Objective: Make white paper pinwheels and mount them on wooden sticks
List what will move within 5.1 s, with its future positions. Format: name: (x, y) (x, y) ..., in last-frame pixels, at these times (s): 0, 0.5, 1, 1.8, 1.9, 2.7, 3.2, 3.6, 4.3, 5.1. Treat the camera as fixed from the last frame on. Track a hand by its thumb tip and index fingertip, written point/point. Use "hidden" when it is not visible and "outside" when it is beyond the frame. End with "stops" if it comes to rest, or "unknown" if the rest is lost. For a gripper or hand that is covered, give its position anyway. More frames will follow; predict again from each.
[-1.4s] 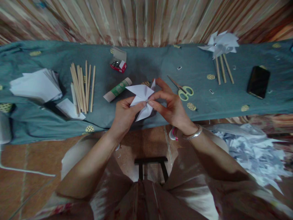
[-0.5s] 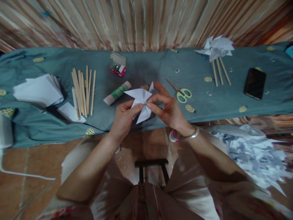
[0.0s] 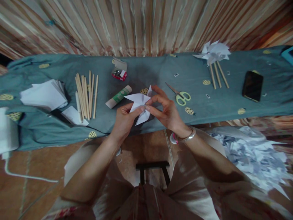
white paper pinwheel: (141, 105) (142, 105) (151, 110) (152, 105) (151, 104) (149, 104) (149, 102) (149, 104) (147, 104) (142, 100)
left hand: (147, 107)/(145, 105) (147, 107)/(144, 107) (155, 111)/(152, 113) (155, 106)/(152, 107) (154, 105)/(151, 105) (150, 103)/(149, 102) (151, 103)/(148, 102) (151, 105)/(148, 102) (150, 104)/(147, 102) (145, 101)/(142, 96)
right hand: (146, 107)/(147, 105) (146, 107)/(157, 83) (153, 111)/(163, 89) (152, 106)/(159, 89) (151, 105)/(157, 89) (149, 104)/(154, 91) (149, 103)/(154, 90) (149, 104)/(152, 94) (147, 105)/(149, 98) (151, 101)/(155, 93)

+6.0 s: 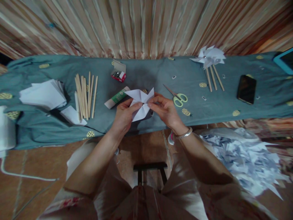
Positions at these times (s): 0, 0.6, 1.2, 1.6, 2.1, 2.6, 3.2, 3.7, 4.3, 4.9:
white paper pinwheel: (142, 103) (142, 104) (143, 103) (142, 103) (142, 101) (142, 102) (140, 101) (139, 102) (139, 103) (136, 102)
small metal thumbtack: (143, 104) (144, 105) (145, 105) (144, 105) hidden hidden hidden hidden (139, 105) (137, 103)
left hand: (145, 104)/(142, 101) (146, 104)/(143, 101) (147, 105)/(144, 101) (146, 105)/(143, 101) (145, 103)/(143, 99) (144, 103)/(142, 101) (143, 101)/(141, 100) (142, 102)/(140, 101) (141, 104)/(139, 102) (139, 103)/(136, 102)
right hand: (146, 104)/(149, 106) (146, 105)/(149, 107) (146, 105)/(147, 107) (146, 105)/(148, 104) (145, 104)/(146, 95) (142, 102)/(146, 97) (141, 102)/(144, 97) (140, 103)/(144, 99) (139, 105)/(142, 100) (143, 100)/(143, 99)

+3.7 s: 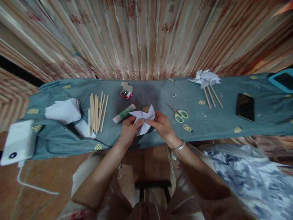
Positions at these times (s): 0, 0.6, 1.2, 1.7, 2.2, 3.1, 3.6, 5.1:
left hand: (146, 119)/(145, 118) (146, 121)/(144, 119) (144, 120)/(141, 118) (145, 119)/(142, 118) (146, 119)/(143, 119) (147, 122)/(145, 120) (141, 119)/(139, 114) (145, 121)/(144, 118)
right hand: (144, 120)/(148, 116) (144, 121)/(146, 116) (147, 117)/(148, 116) (148, 120)/(148, 120) (146, 120)/(146, 120) (147, 123)/(148, 123) (155, 121)/(156, 121) (152, 124)/(151, 122)

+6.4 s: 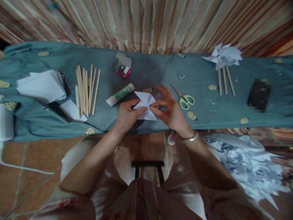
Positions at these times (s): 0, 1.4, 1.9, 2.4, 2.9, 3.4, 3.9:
white paper pinwheel: (146, 106) (151, 104) (153, 105) (153, 105) (154, 106) (154, 106) (151, 104)
left hand: (149, 108)/(148, 106) (155, 105)/(151, 103) (158, 106)/(152, 106) (155, 108)/(153, 105) (155, 108)/(152, 108) (157, 108)/(155, 106) (153, 104)/(151, 102)
right hand: (150, 109)/(150, 109) (153, 107)/(153, 106) (155, 107)/(156, 107) (156, 107)/(156, 108) (156, 107)/(156, 108) (155, 107)/(156, 108) (158, 105)/(158, 102)

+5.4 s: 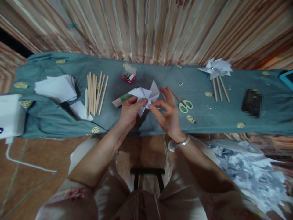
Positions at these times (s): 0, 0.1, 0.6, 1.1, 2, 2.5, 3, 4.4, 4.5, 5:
white paper pinwheel: (147, 98) (147, 98) (147, 99) (148, 99) (148, 100) (148, 100) (146, 100) (149, 107) stops
left hand: (148, 101)/(146, 99) (148, 101)/(147, 99) (150, 101)/(148, 99) (152, 102)/(148, 102) (152, 103)/(148, 103) (153, 103)/(149, 102) (150, 103)/(148, 101) (150, 110)/(149, 105) (151, 110)/(150, 106) (152, 111)/(152, 106)
right hand: (150, 106)/(151, 109) (149, 106)/(151, 109) (150, 105)/(152, 109) (150, 106)/(152, 109) (150, 106)/(152, 109) (150, 107)/(152, 109) (149, 107)/(151, 109) (156, 111)/(156, 111) stops

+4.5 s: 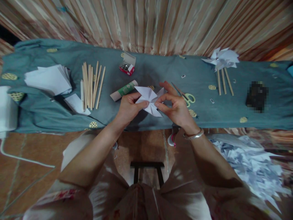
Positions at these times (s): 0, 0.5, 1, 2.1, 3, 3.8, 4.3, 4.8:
white paper pinwheel: (150, 101) (151, 101) (151, 101) (150, 101) (146, 98) (131, 90) (133, 94) (136, 95)
left hand: (151, 103)/(150, 99) (153, 105)/(152, 100) (153, 105)/(153, 100) (153, 102)/(152, 98) (148, 99)/(145, 95) (133, 91)/(129, 89) (135, 95)/(132, 92) (139, 96)/(135, 92)
right hand: (155, 104)/(156, 104) (154, 103)/(156, 104) (153, 103)/(156, 104) (155, 101)/(157, 99) (151, 99)/(150, 89) (169, 97)/(165, 97) (158, 105)/(156, 108) (157, 107)/(153, 107)

